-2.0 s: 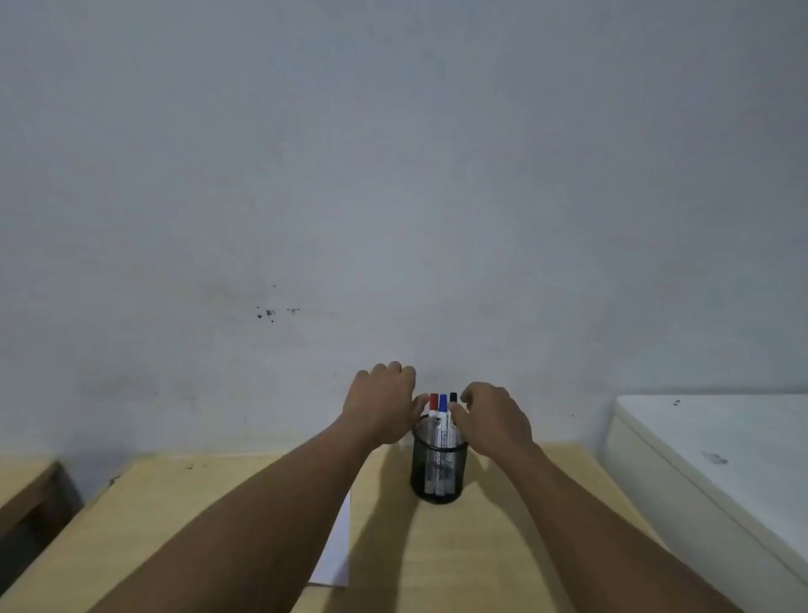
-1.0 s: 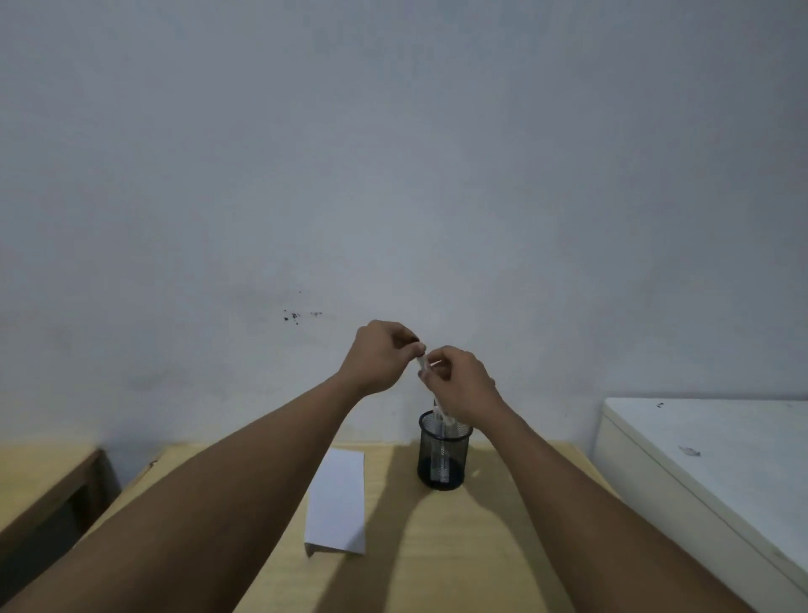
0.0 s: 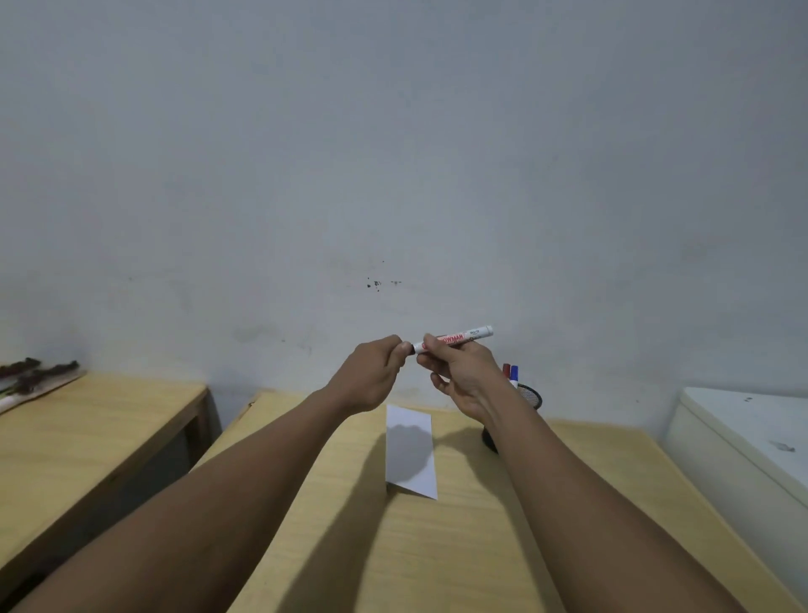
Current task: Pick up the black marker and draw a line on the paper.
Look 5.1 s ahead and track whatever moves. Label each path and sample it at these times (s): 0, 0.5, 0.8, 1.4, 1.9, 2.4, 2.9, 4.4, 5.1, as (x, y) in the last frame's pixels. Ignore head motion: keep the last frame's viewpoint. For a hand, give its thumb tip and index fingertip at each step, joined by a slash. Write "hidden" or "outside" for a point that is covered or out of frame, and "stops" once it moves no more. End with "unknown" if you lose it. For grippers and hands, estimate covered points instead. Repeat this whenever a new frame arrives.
black marker: (449, 340) (425, 382) (423, 383) (414, 387) (429, 392) (412, 384) (419, 400) (404, 392) (436, 376)
folded white paper: (410, 451) (410, 451) (410, 451) (403, 466) (403, 465) (415, 459) (406, 459) (422, 460) (422, 460)
black marker cap: (409, 349) (390, 395) (376, 397) (394, 437) (389, 430) (385, 426) (386, 438) hidden (398, 449)
left hand: (405, 341)/(398, 368) (380, 381)/(386, 415) (365, 393)/(378, 411) (388, 422)/(385, 444) (383, 420)/(382, 439) (379, 414)/(395, 423) (379, 427)/(374, 451) (392, 443)/(393, 466) (391, 435)/(395, 456)
right hand: (422, 339)/(425, 342) (405, 386)/(409, 383) (405, 384)/(402, 385) (389, 391)/(397, 399) (409, 387)/(405, 390) (396, 380)/(392, 376) (401, 393)/(394, 402) (384, 397)/(385, 414) (411, 375)/(410, 382)

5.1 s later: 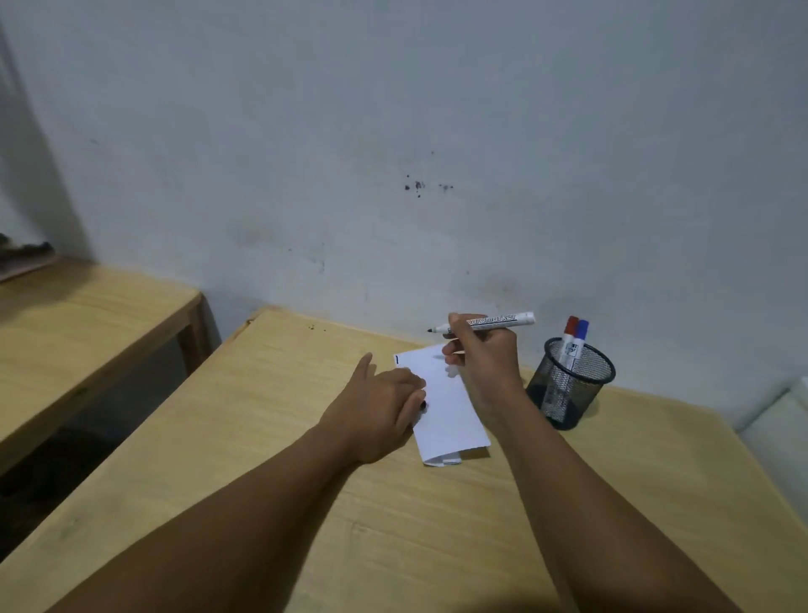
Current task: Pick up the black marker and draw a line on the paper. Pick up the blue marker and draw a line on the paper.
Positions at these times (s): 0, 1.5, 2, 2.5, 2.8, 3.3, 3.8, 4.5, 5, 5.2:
black marker: (484, 324) (663, 304) (631, 320) (595, 359) (585, 366) (574, 374) stops
blue marker: (569, 369) (569, 369) (569, 369) (569, 369) (572, 374) (604, 323) (698, 203) (573, 297) (506, 342) (491, 341)
black marker cap: (423, 406) (613, 294) (641, 265) (610, 320) (598, 326) (585, 327) stops
blue marker cap: (582, 329) (582, 329) (582, 329) (582, 332) (582, 334) (612, 279) (590, 200) (486, 312) (435, 428) (433, 422)
left hand: (416, 389)/(418, 412) (640, 296)/(631, 287) (668, 264)/(643, 258) (592, 319)/(579, 308) (582, 322)/(588, 328) (617, 274)/(619, 280) (590, 191)/(584, 182) (488, 303)/(475, 325) (437, 425)/(433, 431) (438, 423)/(430, 426)
right hand: (450, 317)/(447, 325) (669, 272)/(665, 314) (624, 304)/(621, 305) (605, 329)/(614, 353) (599, 331)/(595, 350) (632, 296)/(625, 296) (687, 196)/(676, 204) (518, 300)/(516, 295) (466, 352)/(474, 350) (455, 350)/(461, 354)

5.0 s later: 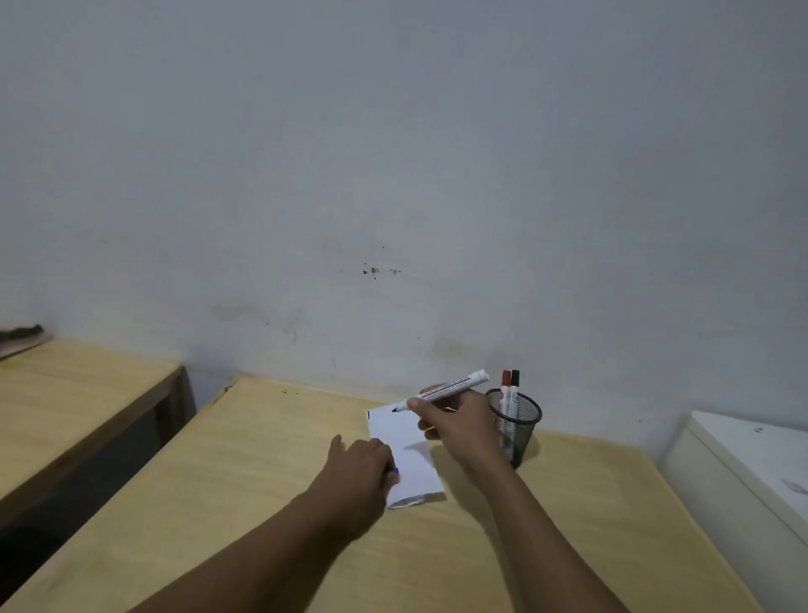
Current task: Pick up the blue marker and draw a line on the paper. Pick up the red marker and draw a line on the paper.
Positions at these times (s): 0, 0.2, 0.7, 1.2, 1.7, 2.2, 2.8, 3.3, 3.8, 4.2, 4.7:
blue marker: (444, 391) (436, 391) (420, 382) (419, 388) (417, 389) (419, 390) (498, 361) (548, 336) (532, 375) (542, 375) (519, 415)
blue marker cap: (393, 471) (390, 466) (392, 444) (392, 445) (392, 445) (405, 420) (425, 382) (493, 356) (512, 350) (552, 342) (525, 376)
left hand: (394, 467)/(391, 474) (394, 466)/(389, 471) (394, 442)/(386, 454) (394, 443)/(388, 453) (394, 442)/(388, 453) (392, 440)/(385, 452) (429, 381)/(430, 382) (494, 358)/(487, 348) (518, 344)/(509, 337) (541, 335)/(520, 325) (506, 379)/(497, 364)
right hand: (413, 400)/(420, 399) (407, 401)/(413, 405) (399, 392)/(404, 397) (399, 396)/(400, 401) (396, 396)/(397, 402) (396, 399)/(397, 405) (465, 364)/(460, 368) (507, 333)/(502, 350) (520, 355)/(522, 354) (536, 361)/(544, 352) (524, 384)/(521, 362)

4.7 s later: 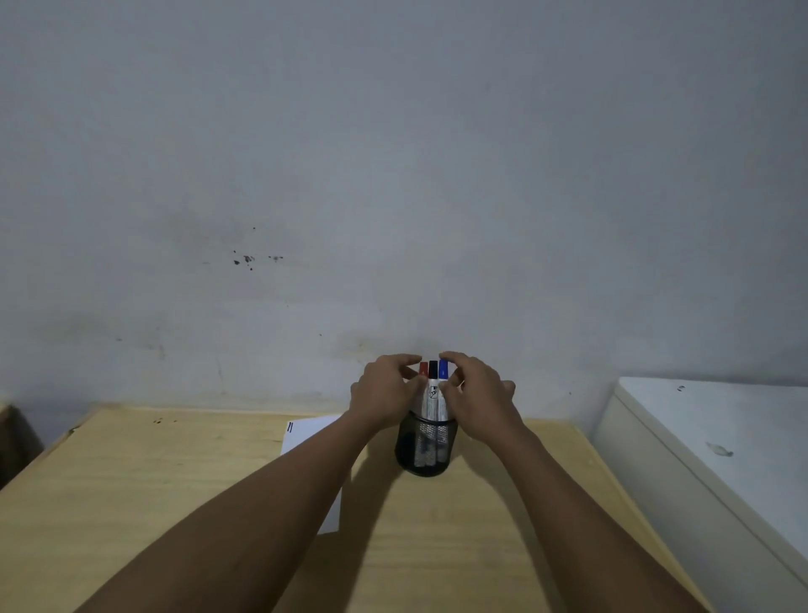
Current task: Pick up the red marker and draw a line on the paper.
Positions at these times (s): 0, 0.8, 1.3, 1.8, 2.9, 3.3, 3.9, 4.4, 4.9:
red marker: (420, 409) (424, 306) (382, 327) (358, 364) (337, 398) (336, 399) (334, 401) (347, 381) (407, 327)
red marker cap: (423, 369) (357, 298) (306, 341) hidden (289, 483) (288, 484) (289, 482) (286, 481) (313, 361)
left hand: (425, 373)/(416, 355) (363, 294)/(353, 296) (310, 345)/(313, 336) (268, 392)/(269, 414) (289, 482)/(297, 468) (290, 481)/(295, 473) (291, 481)/(297, 464) (288, 484)/(292, 477) (310, 366)/(319, 353)
right hand: (446, 376)/(442, 350) (404, 298)/(401, 300) (338, 323)/(335, 326) (327, 368)/(328, 366) (305, 410)/(306, 421) (302, 413)/(305, 422) (300, 423)/(303, 429) (307, 394)/(309, 391) (363, 333)/(358, 334)

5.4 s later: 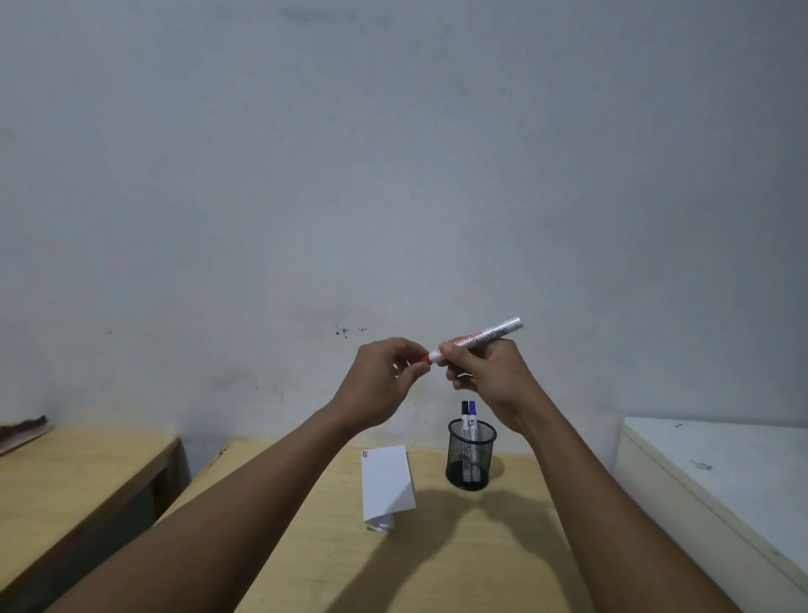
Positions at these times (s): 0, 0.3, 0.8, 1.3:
red marker: (473, 341) (475, 348) (463, 389) (466, 405)
red marker cap: (424, 360) (432, 362) (454, 371) (470, 377)
left hand: (425, 362)/(427, 353) (431, 364)/(433, 358) (461, 356)/(460, 347) (456, 438)/(458, 422)
right hand: (444, 345)/(437, 356) (448, 343)/(442, 360) (453, 380)/(453, 379) (464, 399)/(461, 367)

